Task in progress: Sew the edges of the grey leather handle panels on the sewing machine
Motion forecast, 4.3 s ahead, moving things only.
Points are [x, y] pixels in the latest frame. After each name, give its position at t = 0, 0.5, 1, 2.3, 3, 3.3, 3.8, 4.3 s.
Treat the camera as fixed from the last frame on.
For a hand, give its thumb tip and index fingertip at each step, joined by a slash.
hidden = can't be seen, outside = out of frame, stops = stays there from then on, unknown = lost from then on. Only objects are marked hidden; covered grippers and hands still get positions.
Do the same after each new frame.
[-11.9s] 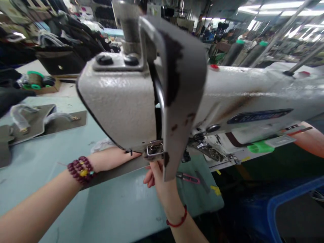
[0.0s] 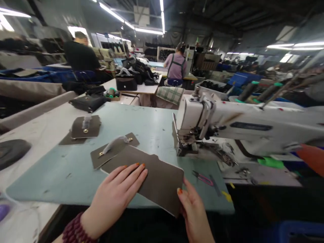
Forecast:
grey leather handle panel: [147, 177] [184, 217] [190, 213] [161, 161] [172, 148] stops
left hand: [132, 183]/[146, 172] [167, 211]/[160, 216] unknown
right hand: [180, 187]/[179, 176] [212, 205]/[212, 218] [230, 200]/[221, 196] [171, 177]/[169, 187] [180, 149]/[173, 158] [181, 149]/[174, 159] [180, 150]/[175, 160] [178, 150]/[172, 159]

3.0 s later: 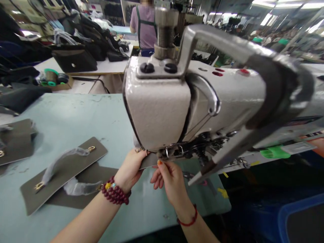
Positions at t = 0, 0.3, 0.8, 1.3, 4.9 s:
grey leather handle panel: [148, 159] [150, 159] [150, 161] [148, 160] [130, 167]
left hand: [156, 148]/[155, 149] [157, 146]/[157, 146] [157, 160]/[156, 162] [156, 156]/[150, 162] unknown
right hand: [160, 159]/[153, 170] [162, 158]/[154, 171] [161, 160]/[155, 174] [159, 158]/[152, 172] [170, 176]/[166, 168]

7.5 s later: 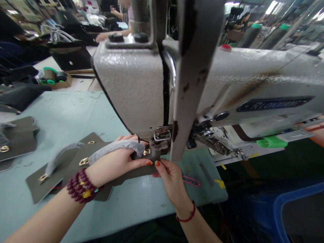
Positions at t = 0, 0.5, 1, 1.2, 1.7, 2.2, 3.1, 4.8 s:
grey leather handle panel: [116, 164] [113, 166] [118, 162] [123, 160] [130, 157] [112, 161] [120, 159] [132, 184]
left hand: [149, 161]/[147, 151] [150, 158]/[146, 152] [150, 147]/[154, 140] [150, 143]/[153, 136] [150, 176]/[157, 173] [151, 156]/[148, 166] [150, 149]/[144, 165] [140, 154]/[137, 146]
right hand: [156, 162]/[149, 163] [157, 160]/[149, 163] [156, 151]/[150, 160] [156, 148]/[151, 159] [156, 147]/[154, 164] [158, 148]/[155, 163] [156, 147]/[152, 160] [154, 155]/[147, 157]

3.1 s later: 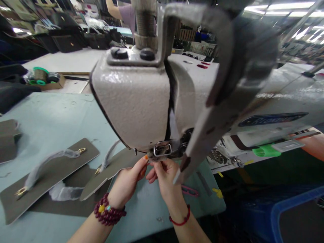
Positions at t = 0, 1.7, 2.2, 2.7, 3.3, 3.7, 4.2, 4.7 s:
grey leather handle panel: [114, 170] [126, 199] [126, 200] [157, 208] [150, 206] [150, 208] [149, 199] [147, 192]
left hand: [146, 158]/[140, 175] [136, 166]/[133, 156] unknown
right hand: [153, 156]/[148, 170] [150, 166]/[143, 167] [147, 163]/[143, 174] [154, 163]/[154, 174] [157, 195]/[149, 199] [158, 201]/[153, 211] [156, 183]/[155, 197] [155, 168]/[157, 183]

